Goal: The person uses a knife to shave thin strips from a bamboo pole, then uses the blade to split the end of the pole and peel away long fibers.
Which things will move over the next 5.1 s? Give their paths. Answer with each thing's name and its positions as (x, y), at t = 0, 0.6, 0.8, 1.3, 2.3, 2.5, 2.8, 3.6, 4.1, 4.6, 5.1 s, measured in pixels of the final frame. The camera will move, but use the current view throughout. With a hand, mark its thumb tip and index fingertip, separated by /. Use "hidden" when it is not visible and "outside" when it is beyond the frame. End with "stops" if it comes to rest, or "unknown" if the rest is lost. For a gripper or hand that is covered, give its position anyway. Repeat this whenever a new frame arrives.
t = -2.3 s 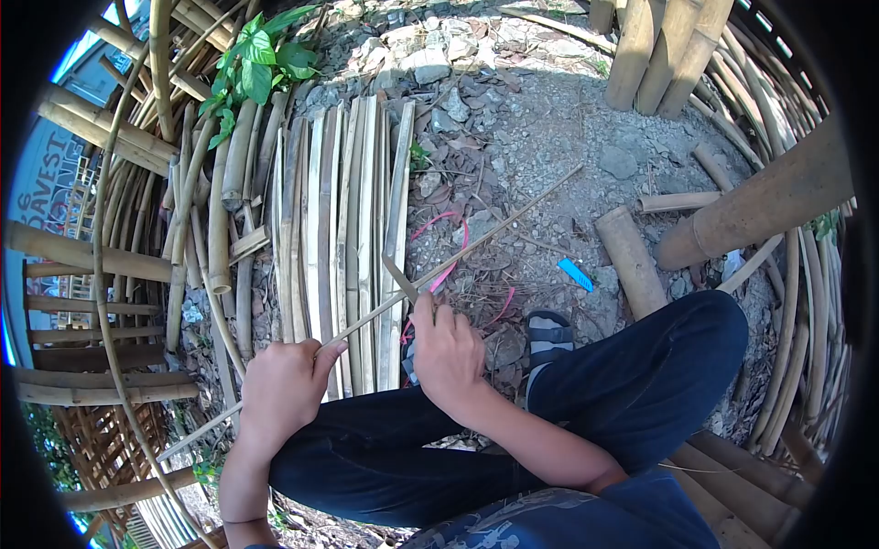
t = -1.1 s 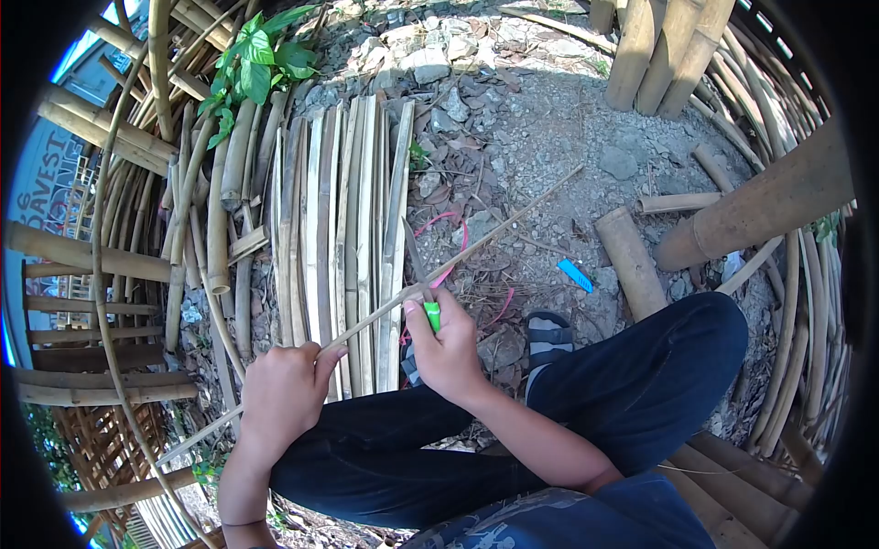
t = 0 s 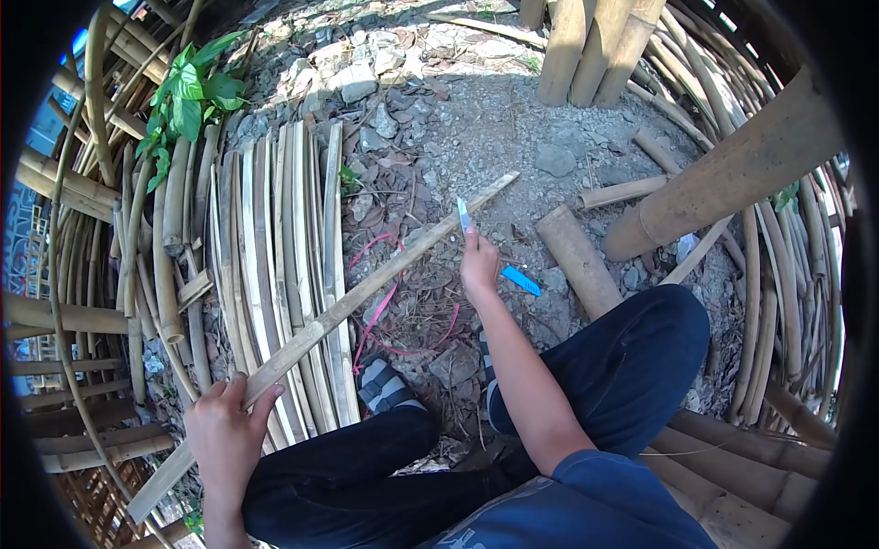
long flat bamboo strip: (324, 323) (306, 339) (302, 355) (307, 347) (307, 352) (306, 354) (303, 350) (320, 330) (315, 335) stops
small knife with green handle: (470, 231) (355, 328) (430, 265) (440, 263) (376, 314) (357, 336) (405, 283) (411, 273) (443, 249) (419, 267) (396, 282)
left hand: (276, 390)/(242, 401) (272, 389)/(240, 402) (276, 398)/(243, 412) (274, 395)/(242, 414) (277, 393)/(251, 415) (280, 395)/(254, 417) (278, 394)/(250, 406) (268, 392)/(258, 398) (264, 396)/(251, 404) stops
right hand: (472, 229)/(467, 243) (361, 329)/(370, 344) (431, 263)/(423, 282) (443, 260)/(435, 279) (380, 313)/(383, 334) (363, 332)/(368, 355) (410, 281)/(405, 306) (416, 272)/(415, 294) (445, 246)/(440, 270) (425, 263)/(424, 284) (403, 276)/(405, 296)

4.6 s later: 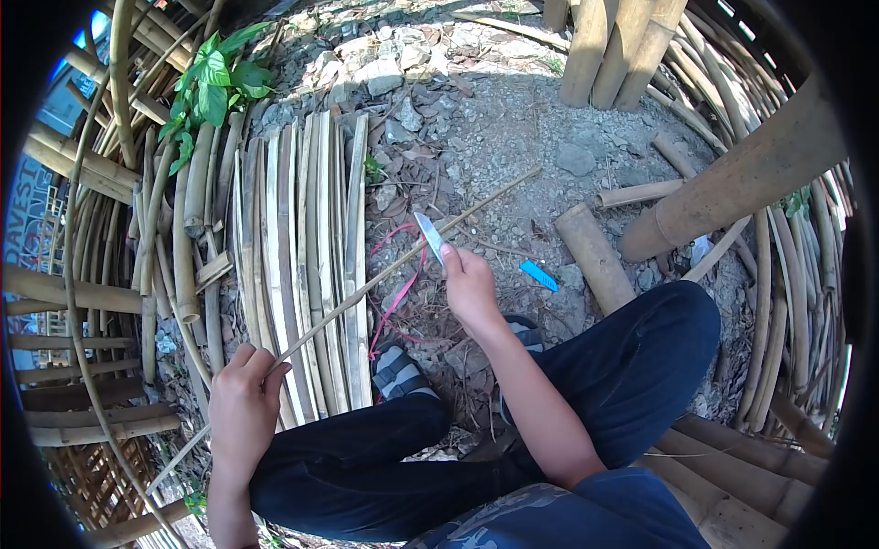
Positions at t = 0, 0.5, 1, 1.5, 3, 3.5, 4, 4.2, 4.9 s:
long flat bamboo strip: (339, 310) (336, 311) (334, 313) (330, 315) (326, 318) (329, 320) (329, 320) (329, 319) (316, 344)
small knife with green handle: (442, 253) (420, 265) (440, 252) (376, 301) (415, 268) (379, 302) (405, 280) (375, 300) (473, 250)
left hand: (280, 367)/(269, 374) (278, 368)/(269, 376) (285, 364)/(272, 373) (286, 364)/(271, 370) (287, 368)/(270, 371) (291, 366)/(272, 375) (291, 368)/(269, 375) (289, 367)/(269, 375) (225, 413)/(201, 426)
right hand: (449, 248)/(447, 270) (428, 258)/(428, 279) (446, 248)/(444, 269) (383, 299)/(388, 324) (422, 258)/(415, 289) (383, 297)/(395, 317) (410, 277)/(413, 300) (386, 290)/(385, 319) (474, 244)/(482, 256)

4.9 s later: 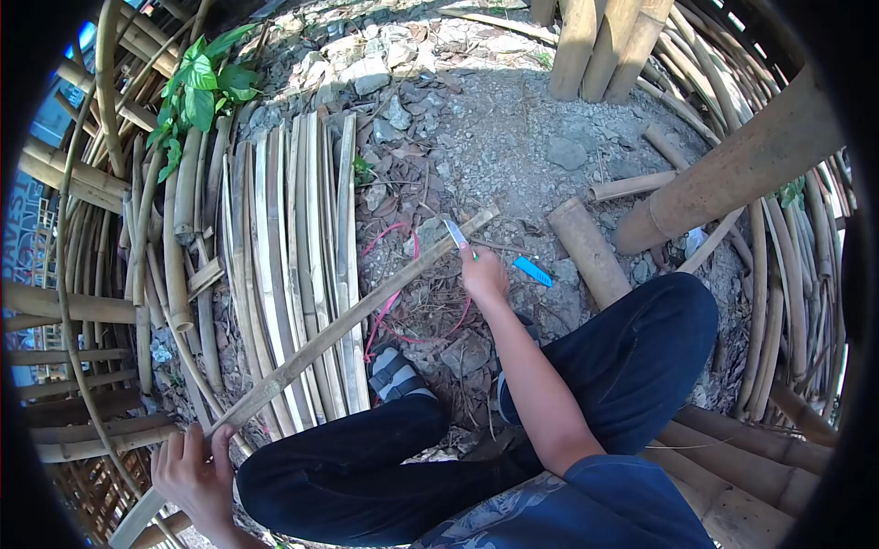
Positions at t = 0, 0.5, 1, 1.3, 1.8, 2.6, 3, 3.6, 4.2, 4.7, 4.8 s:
long flat bamboo strip: (309, 351) (318, 336) (310, 348) (312, 351) (309, 351) (305, 350) (299, 347) (303, 368) (293, 368) (307, 352) (301, 350)
small knife with green handle: (466, 248) (465, 247) (449, 254) (449, 253) (437, 263) (426, 275) (386, 303) (445, 262) (347, 334) (422, 271) (400, 292)
left hand: (221, 425)/(197, 439) (222, 416)/(193, 446) (225, 422)/(194, 456) (227, 425)/(198, 461) (226, 424)/(197, 460) (216, 423)/(187, 462) (211, 417)/(183, 452) (228, 442)/(192, 460) (223, 432)/(189, 464) (221, 429)/(191, 464) (218, 425)/(187, 454)
right hand: (466, 242)/(475, 254) (467, 246)/(466, 264) (452, 250)/(447, 270) (452, 251)/(447, 267) (443, 259)/(439, 276) (433, 275)/(425, 296) (389, 303)/(389, 328) (452, 261)/(448, 278) (353, 328)/(363, 354) (430, 269)/(423, 287) (408, 289)/(405, 308)

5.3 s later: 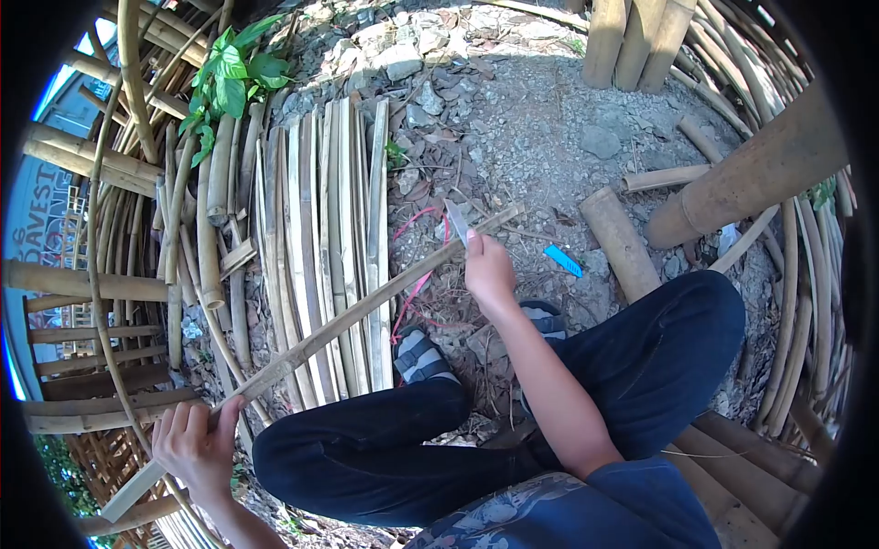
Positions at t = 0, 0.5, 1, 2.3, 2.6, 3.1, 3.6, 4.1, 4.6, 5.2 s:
long flat bamboo strip: (316, 340) (341, 328) (316, 333) (301, 282) (319, 293) (314, 291) (305, 292) (306, 294) (291, 304) (271, 307)
small knife with green handle: (468, 239) (497, 231) (496, 221) (525, 222) (477, 258) (465, 253) (427, 264) (460, 257) (455, 260) (383, 286)
left hand: (232, 401)/(208, 427) (243, 404)/(210, 437) (236, 395)/(194, 426) (122, 309)/(166, 325) (119, 397)/(163, 347) (118, 397)/(167, 353) (114, 396)/(167, 352) (119, 400)/(165, 350) (121, 406)/(168, 357) (117, 394)/(164, 348)
right hand: (474, 232)/(471, 247) (502, 228)/(499, 241) (472, 220)/(479, 234) (523, 215)/(517, 233) (481, 254)/(478, 274) (468, 250)/(462, 268) (431, 260)/(426, 285) (462, 256)/(454, 275) (458, 255)/(451, 273) (387, 287)/(385, 306)

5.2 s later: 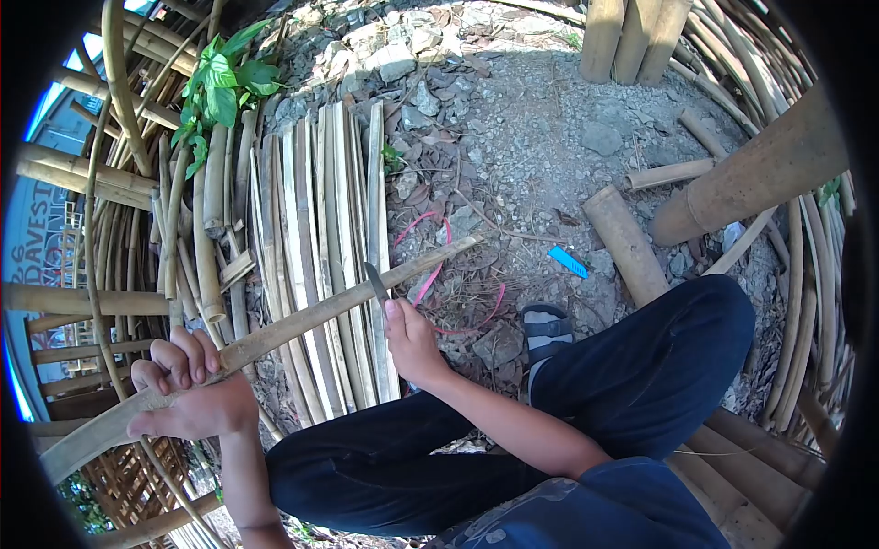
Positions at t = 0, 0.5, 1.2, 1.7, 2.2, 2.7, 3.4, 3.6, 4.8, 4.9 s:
long flat bamboo strip: (272, 336) (273, 338) (266, 347) (268, 339) (266, 328) (274, 339) (262, 335) (264, 337) (258, 353) (261, 350)
small knife with green handle: (386, 301) (430, 277) (433, 276) (397, 296) (442, 272) (440, 275) (405, 287) (446, 269) (446, 268) (438, 273)
left hand: (124, 436)/(166, 385) (127, 441)/(171, 391) (130, 422)/(171, 396) (121, 401)/(170, 389) (130, 411)/(148, 358) (150, 426)/(170, 387) (143, 414)/(162, 379) (146, 416)/(163, 380) (155, 434)/(170, 391) (158, 434)/(173, 391)
right hand: (390, 302)/(390, 320) (433, 281)/(419, 296) (433, 277)/(422, 295) (399, 297)/(391, 318) (444, 270)/(434, 288) (439, 276)/(429, 294) (408, 287)/(402, 310) (448, 266)/(439, 285) (451, 267)/(440, 288) (441, 273)/(430, 295)

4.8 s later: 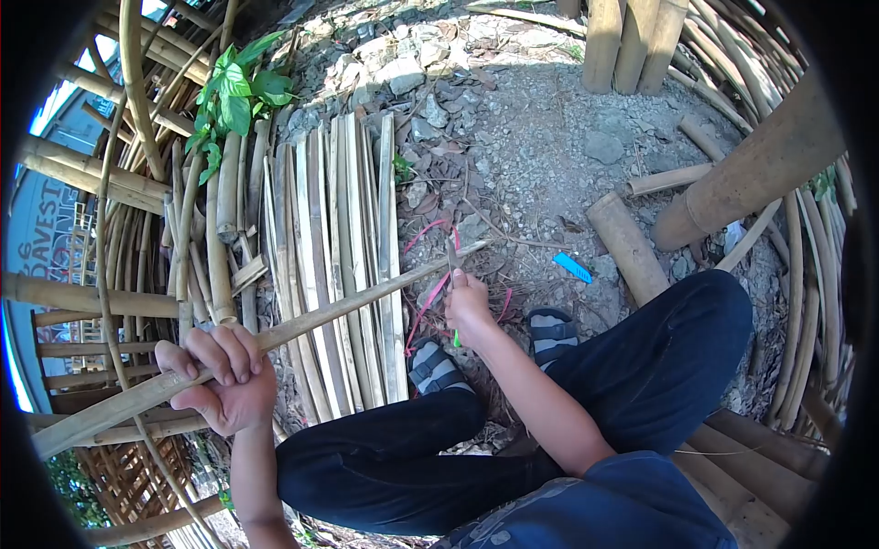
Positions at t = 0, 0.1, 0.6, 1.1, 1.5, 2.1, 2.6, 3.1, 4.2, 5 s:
long flat bamboo strip: (279, 334) (282, 331) (284, 324) (285, 323) (286, 324) (291, 314) (286, 322) (294, 316) (283, 325) (270, 344)
small knife with green handle: (455, 270) (447, 275) (420, 292) (460, 269) (437, 279) (422, 290) (419, 281) (428, 280) (423, 281) (374, 309)
left hand: (170, 405)/(189, 366) (175, 404)/(192, 367) (171, 401)/(191, 360) (173, 394)/(193, 361) (174, 398)/(195, 362) (172, 392)/(192, 357) (172, 396)/(194, 363) (182, 398)/(200, 365) (178, 403)/(198, 367) (185, 420)/(205, 380)
right hand: (459, 270)/(449, 290) (450, 275)/(439, 296) (423, 290)/(413, 312) (462, 266)/(452, 286) (440, 278)/(431, 298) (426, 290)/(414, 311) (423, 280)/(416, 301) (435, 281)/(423, 303) (426, 280)/(418, 304) (378, 308)/(371, 338)

